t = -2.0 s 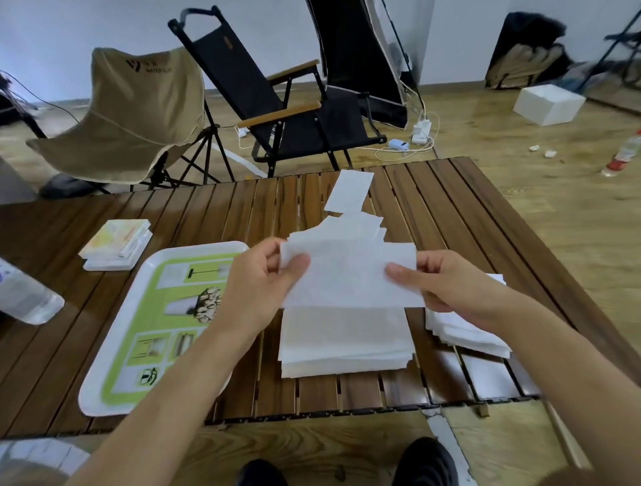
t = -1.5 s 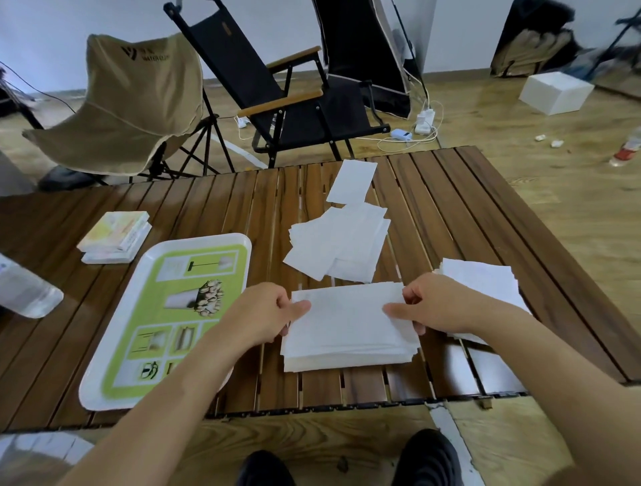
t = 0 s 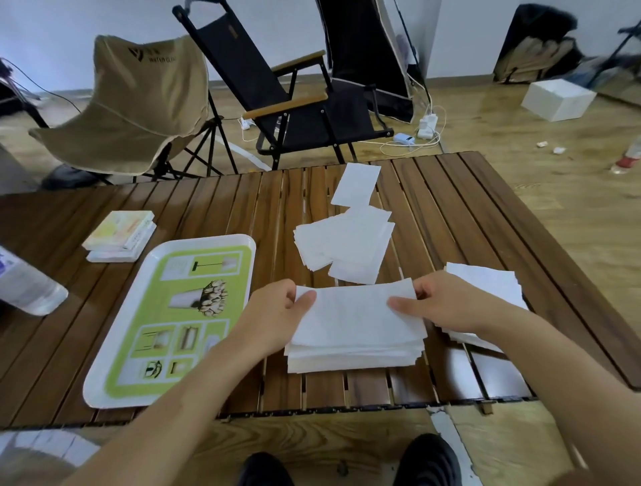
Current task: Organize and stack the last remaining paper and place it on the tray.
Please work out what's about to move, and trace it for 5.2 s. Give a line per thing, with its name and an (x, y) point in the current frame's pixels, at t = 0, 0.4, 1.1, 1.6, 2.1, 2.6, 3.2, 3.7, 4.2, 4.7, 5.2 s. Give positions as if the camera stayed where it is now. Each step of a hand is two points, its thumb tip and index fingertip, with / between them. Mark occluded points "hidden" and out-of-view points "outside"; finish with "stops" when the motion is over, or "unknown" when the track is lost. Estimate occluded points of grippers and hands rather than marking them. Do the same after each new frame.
few white tissue sheets: (358, 245) (358, 245) (359, 240) (363, 237) (336, 311) (261, 279) (305, 252) (318, 339) (330, 320) (357, 308) (357, 312)
left hand: (311, 288)/(287, 309) (305, 290)/(285, 297) (343, 223)/(332, 222) (334, 211)/(339, 207) (314, 285)/(307, 303) (246, 243)/(253, 250) (278, 229)/(283, 243) (312, 321)/(310, 335) (328, 272)/(330, 287) (325, 299)/(317, 286) (328, 256)/(321, 236)
right hand: (388, 297)/(396, 313) (405, 304)/(427, 318) (419, 274)/(436, 294) (403, 238)/(400, 238) (390, 276)/(406, 301) (378, 287)/(397, 301) (341, 267)/(332, 270) (370, 292)/(379, 297) (343, 297)/(334, 295) (378, 303)/(397, 310) (367, 330)/(372, 326)

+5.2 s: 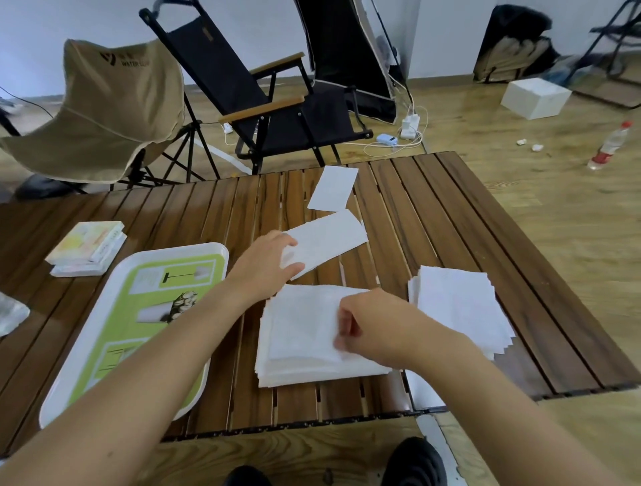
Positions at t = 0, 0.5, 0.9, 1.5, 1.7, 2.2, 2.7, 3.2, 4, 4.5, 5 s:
white tissue sheet: (325, 240) (316, 237) (334, 258) (326, 324) (324, 324) (323, 331) (329, 327) (329, 327) hidden hidden hidden
white tissue sheet: hidden hidden hidden (314, 250) (314, 250) (314, 250) (330, 244) (320, 247) (325, 323) (327, 334) (329, 325)
left hand: (301, 262)/(295, 243) (282, 230)/(289, 226) (290, 239)/(305, 241) (285, 295)/(263, 322) (282, 300)/(256, 319) (298, 330)/(270, 341) (306, 269)/(307, 253) (298, 240)/(316, 234) (285, 296)/(277, 311) (321, 316)/(288, 320) (338, 209)/(333, 204)
right hand: (339, 339)/(343, 335) (344, 291)/(360, 301) (356, 273)/(374, 216) (350, 290)/(374, 305) (354, 297)/(380, 303) (354, 327)/(369, 325) (381, 302)/(398, 311) (356, 279)/(395, 207) (360, 305)/(369, 317) (346, 330)/(358, 329) (398, 291)/(414, 306)

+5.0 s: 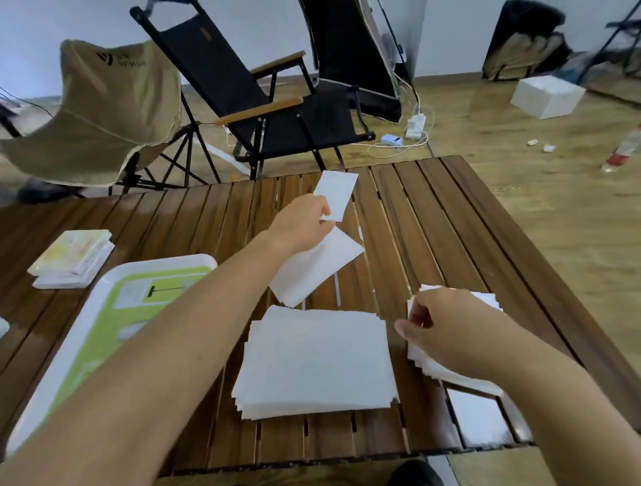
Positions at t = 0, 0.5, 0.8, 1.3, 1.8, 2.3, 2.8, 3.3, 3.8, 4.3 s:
white tissue sheet: (335, 193) (359, 190) (341, 242) (323, 352) (321, 353) (321, 353) (321, 353) hidden hidden hidden
white tissue sheet: (319, 266) (319, 266) (319, 266) (319, 266) (319, 266) (315, 256) (298, 236) (312, 331) (315, 355) (319, 354)
white tissue sheet: hidden hidden hidden hidden hidden hidden (300, 276) (300, 276) (300, 276) (313, 265)
left hand: (333, 220)/(328, 213) (342, 190)/(343, 189) (308, 215)/(314, 202) (274, 317)/(253, 347) (275, 273)/(267, 276) (292, 267)/(291, 272) (271, 230)/(275, 237) (263, 297)/(287, 319) (276, 313)/(272, 322) (292, 271)/(282, 273)
right hand: (394, 316)/(412, 334) (396, 298)/(413, 306) (366, 275)/(374, 244) (356, 340)/(389, 364) (389, 314)/(413, 339) (383, 309)/(404, 335) (376, 286)/(392, 285) (351, 319)/(353, 344) (360, 353)/(392, 383) (398, 314)/(431, 340)

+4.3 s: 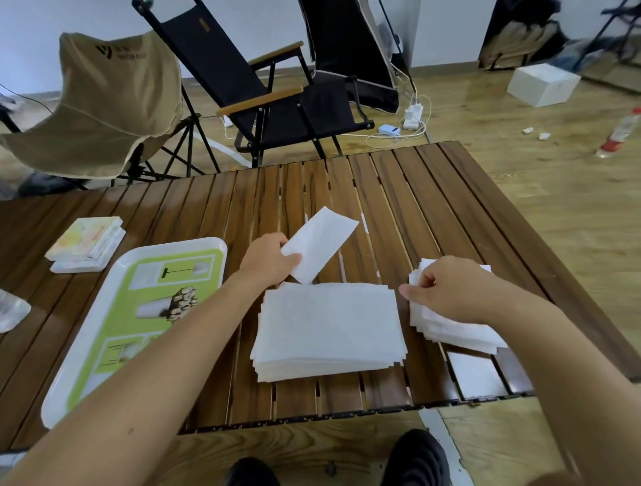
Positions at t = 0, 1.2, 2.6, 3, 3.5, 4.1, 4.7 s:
large stack of white tissues: (329, 333) (329, 333) (319, 363) (306, 345) (124, 339) (112, 367) (99, 366)
small stack of white tissues: (453, 323) (453, 323) (453, 323) (453, 323) (453, 323) (430, 317) (444, 312)
white tissue sheet: (319, 243) (319, 329) hidden hidden hidden hidden hidden
left hand: (299, 251)/(289, 253) (291, 299)/(257, 328) (341, 360)/(325, 352) (319, 345)/(321, 328) (115, 332)/(138, 303) (106, 362)/(122, 315) (258, 297)/(265, 294)
right hand: (401, 285)/(432, 306) (369, 329)/(408, 344) (343, 343)/(378, 328) (335, 325)/(325, 307) (165, 314)/(186, 319) (401, 276)/(428, 265) (426, 302)/(480, 291)

